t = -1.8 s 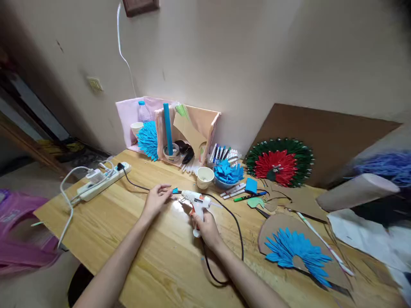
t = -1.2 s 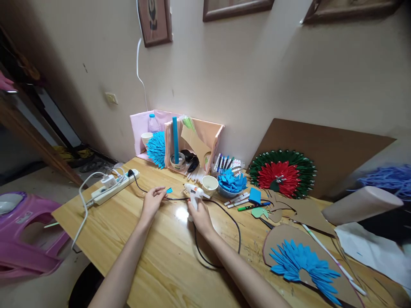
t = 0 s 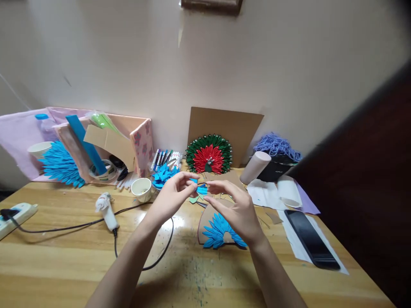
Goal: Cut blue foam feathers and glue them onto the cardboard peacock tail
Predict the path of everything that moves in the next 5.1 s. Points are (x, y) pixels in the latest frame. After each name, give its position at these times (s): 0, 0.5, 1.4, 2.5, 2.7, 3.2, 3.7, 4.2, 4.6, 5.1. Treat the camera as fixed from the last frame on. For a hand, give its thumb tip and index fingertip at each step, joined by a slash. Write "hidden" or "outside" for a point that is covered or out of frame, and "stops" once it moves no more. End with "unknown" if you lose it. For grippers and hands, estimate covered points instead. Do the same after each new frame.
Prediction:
left hand: (199, 184)/(200, 179) (196, 185)/(198, 179) (198, 185)/(200, 180) (199, 184)/(199, 180) (199, 185)/(200, 180) (199, 186)/(201, 180) (201, 183)/(201, 180) (202, 183)/(203, 180) (200, 184)/(200, 190) (201, 182)/(199, 190)
right hand: (209, 198)/(207, 184) (207, 196)/(204, 188) (206, 197)/(203, 190) (205, 198)/(203, 191) (206, 198)/(203, 192) (206, 195)/(204, 192) (207, 194)/(205, 191) (209, 193)/(205, 193) stops

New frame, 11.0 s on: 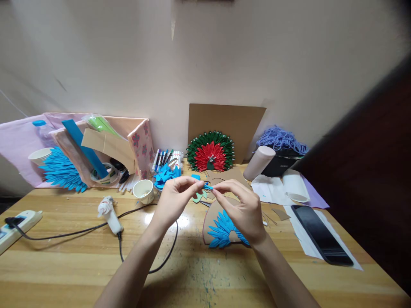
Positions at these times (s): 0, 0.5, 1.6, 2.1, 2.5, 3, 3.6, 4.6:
white hot glue gun: (109, 214) (109, 214) (109, 214) (114, 214) (108, 220) (108, 223) stops
small blue foam feather: (207, 187) (207, 185) (52, 222) (80, 222) (80, 220) (83, 223) stops
left hand: (205, 183)/(204, 188) (203, 183)/(204, 183) (56, 226)/(58, 218) (75, 221)/(81, 220) (76, 220)/(81, 221) (80, 220)/(83, 222) stops
right hand: (216, 191)/(213, 191) (215, 192)/(212, 190) (116, 261)/(110, 242) (111, 231)/(110, 221) (104, 240)/(104, 234) (104, 241)/(103, 240) (104, 241)/(106, 241) (105, 240)/(107, 242)

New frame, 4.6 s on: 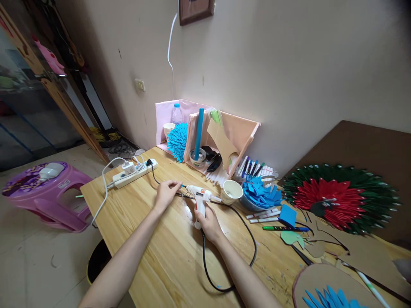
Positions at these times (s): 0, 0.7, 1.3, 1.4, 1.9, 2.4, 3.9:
white hot glue gun: (200, 198) (201, 197) (204, 196) (202, 194) (189, 187) (194, 184) (194, 184)
small blue foam feather: (182, 186) (183, 185) (179, 180) (178, 179) (169, 192) (272, 271) outside
left hand: (183, 183)/(182, 185) (183, 183)/(182, 185) (178, 178)/(177, 179) (177, 178)/(175, 179) (169, 193)/(168, 190) (272, 275)/(264, 256) outside
right hand: (195, 209)/(195, 211) (196, 209)/(194, 210) (198, 206)/(195, 202) (195, 204)/(195, 199) (186, 202)/(190, 192) outside outside

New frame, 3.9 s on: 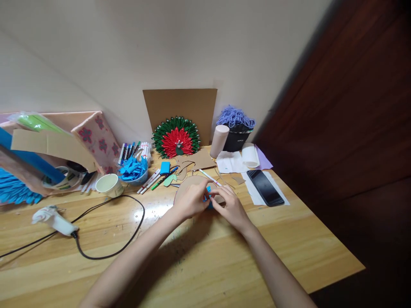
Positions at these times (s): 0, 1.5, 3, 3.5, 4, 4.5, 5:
small blue foam feather: (208, 196) (216, 193) (207, 197) stops
cardboard peacock tail with blue feathers: (198, 195) (191, 204) stops
left hand: (208, 199)/(215, 183) (205, 197)/(206, 199) (201, 200)/(202, 202) (202, 201)/(205, 201) (203, 201)/(205, 203) (198, 198)/(200, 201) (201, 202)/(202, 202)
right hand: (213, 198)/(209, 196) (220, 188)/(220, 188) (209, 196)/(207, 196) (210, 194)/(208, 194) (210, 199)/(205, 199) (208, 201)/(204, 199) (208, 202)/(205, 199)

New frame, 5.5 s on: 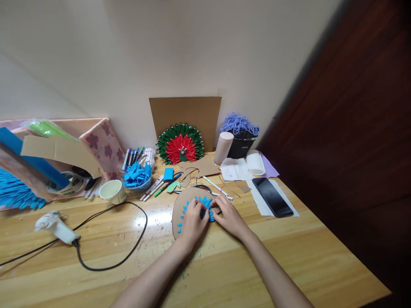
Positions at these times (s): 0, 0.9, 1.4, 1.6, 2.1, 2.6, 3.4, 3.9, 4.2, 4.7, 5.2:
cardboard peacock tail with blue feathers: (195, 211) (194, 211) (195, 210) (195, 211) (197, 208) (205, 190) (198, 176) stops
stack of blue foam squares: (168, 175) (168, 175) (168, 175) (168, 175) (168, 175) (168, 175) (170, 174) (194, 209) (185, 210) (177, 206) (178, 207)
left hand: (206, 210)/(208, 212) (204, 210)/(205, 211) (205, 210)/(206, 211) (205, 210)/(207, 211) (191, 212)/(194, 207) (164, 202)/(168, 199) (164, 174)/(168, 180) (191, 205)/(191, 204) (184, 208)/(182, 204) (175, 205)/(174, 200) (175, 207)/(172, 196)
right hand: (215, 210)/(210, 208) (212, 209)/(210, 209) (211, 208)/(209, 209) (213, 206)/(210, 207) (217, 202)/(215, 200) (228, 195)/(229, 190) (218, 184)/(220, 179) (200, 206)/(200, 201) (193, 209)/(192, 205) (183, 218)/(178, 210) (180, 209)/(181, 204)

